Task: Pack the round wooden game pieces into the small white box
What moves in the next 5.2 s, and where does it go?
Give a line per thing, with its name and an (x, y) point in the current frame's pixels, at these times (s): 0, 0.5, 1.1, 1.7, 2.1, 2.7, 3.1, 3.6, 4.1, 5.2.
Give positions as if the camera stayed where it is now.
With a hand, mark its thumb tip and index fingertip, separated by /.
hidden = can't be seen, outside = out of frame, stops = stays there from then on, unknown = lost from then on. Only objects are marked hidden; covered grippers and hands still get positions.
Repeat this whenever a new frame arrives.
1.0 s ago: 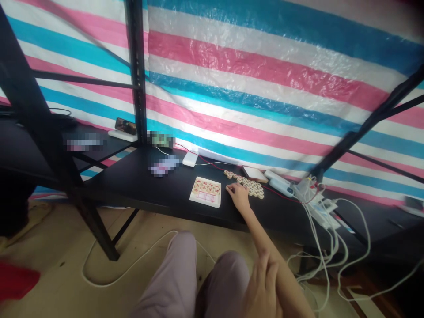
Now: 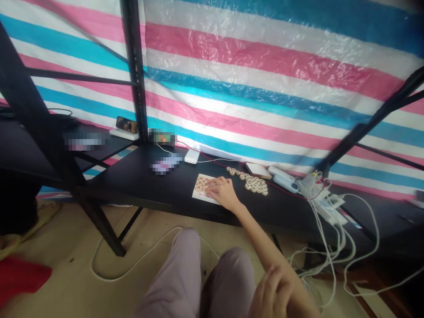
round wooden piece, red character: hidden hidden (230, 184) (215, 192) hidden hidden hidden hidden hidden hidden
round wooden piece, red character: hidden hidden hidden hidden hidden hidden (235, 176) (231, 174) (220, 192) (215, 193)
left hand: (280, 297)/(289, 284) (221, 215)/(229, 211) (199, 174)/(199, 176) stops
right hand: (208, 191)/(205, 190) (230, 174)/(230, 167) (230, 181)/(232, 184) (216, 190)/(215, 194) (227, 181)/(225, 176) (232, 179)/(232, 173) (236, 177)/(234, 170) (231, 175)/(230, 174) (218, 190)/(223, 194) (214, 192)/(212, 187)

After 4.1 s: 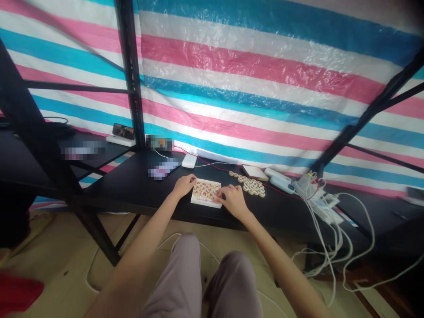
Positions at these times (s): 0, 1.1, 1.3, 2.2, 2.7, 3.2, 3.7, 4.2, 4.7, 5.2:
round wooden piece, red character: hidden hidden hidden (230, 174) (237, 190) (203, 189) (196, 192) stops
round wooden piece, red character: hidden hidden hidden hidden hidden hidden hidden hidden (227, 184) (207, 194)
right hand: (216, 194)/(220, 198) (211, 196)/(210, 191) (211, 196)/(210, 188) (230, 176)/(228, 177) (237, 192)/(236, 192) (203, 193)/(205, 193) (199, 193)/(194, 197) (233, 178)/(233, 171) (227, 183)/(228, 184) (205, 193)/(208, 195)

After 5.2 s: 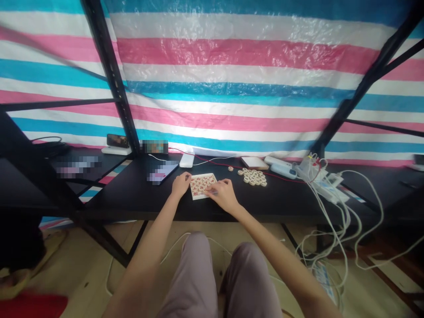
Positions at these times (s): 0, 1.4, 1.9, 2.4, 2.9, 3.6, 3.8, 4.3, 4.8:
small white box: (204, 185) (204, 185) (204, 187) (204, 186) (215, 174) stops
round wooden piece, red character: (231, 168) (231, 168) (231, 168) (236, 166) (240, 164) (224, 166) (223, 165) hidden hidden
round wooden piece, red character: hidden hidden hidden hidden hidden hidden hidden (240, 173) (229, 173)
left hand: (190, 177)/(192, 178) (190, 177)/(192, 178) (191, 177)/(192, 178) (190, 177)/(191, 178) (202, 165)/(203, 166) stops
right hand: (205, 191)/(208, 192) (209, 191)/(205, 190) (207, 198)/(203, 195) (228, 170)/(227, 164) (236, 168)/(236, 168) (222, 176)/(220, 178) (221, 177)/(218, 176) (240, 172)/(238, 172) (230, 172)/(231, 170)

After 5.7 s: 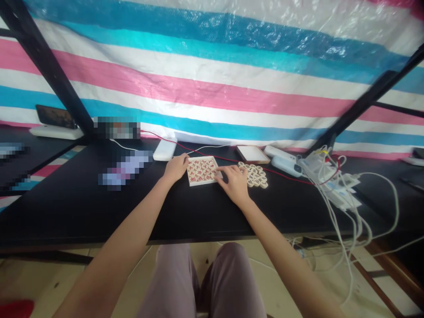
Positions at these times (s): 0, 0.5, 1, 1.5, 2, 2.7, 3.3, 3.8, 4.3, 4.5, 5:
right hand: (216, 175)/(216, 174) (216, 176)/(216, 181) (216, 178)/(214, 179) (216, 176)/(214, 172) (218, 167)/(214, 167) (219, 161)/(215, 164) (213, 168)/(207, 163) (213, 167)/(205, 167) (214, 166)/(206, 173) stops

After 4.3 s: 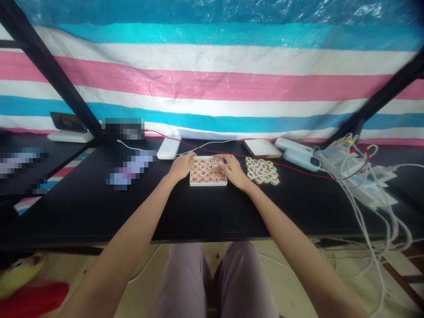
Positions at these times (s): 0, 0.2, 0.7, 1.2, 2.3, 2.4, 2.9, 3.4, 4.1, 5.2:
right hand: (218, 163)/(210, 170) (219, 165)/(209, 171) (219, 164)/(209, 170) (212, 165)/(203, 164) (214, 160)/(203, 162) (214, 160)/(203, 165) (211, 162)/(202, 170) (205, 169)/(201, 177) (256, 188)/(251, 176) (238, 167)/(236, 165)

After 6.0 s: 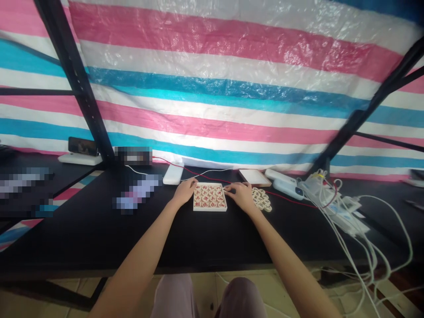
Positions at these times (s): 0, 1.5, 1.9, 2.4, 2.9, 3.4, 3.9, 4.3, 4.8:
round wooden piece, dark character: (227, 188) (200, 184) (200, 185) hidden hidden hidden hidden hidden hidden
round wooden piece, dark character: hidden hidden hidden (242, 194) (232, 190) (200, 190) stops
right hand: (226, 189)/(227, 191) (201, 184)/(200, 184) (241, 188)/(240, 184) (242, 191)/(242, 188) (233, 188)/(235, 191) (200, 190)/(204, 190) (200, 193)/(200, 191) (202, 192)/(199, 189) (249, 204)/(246, 197)

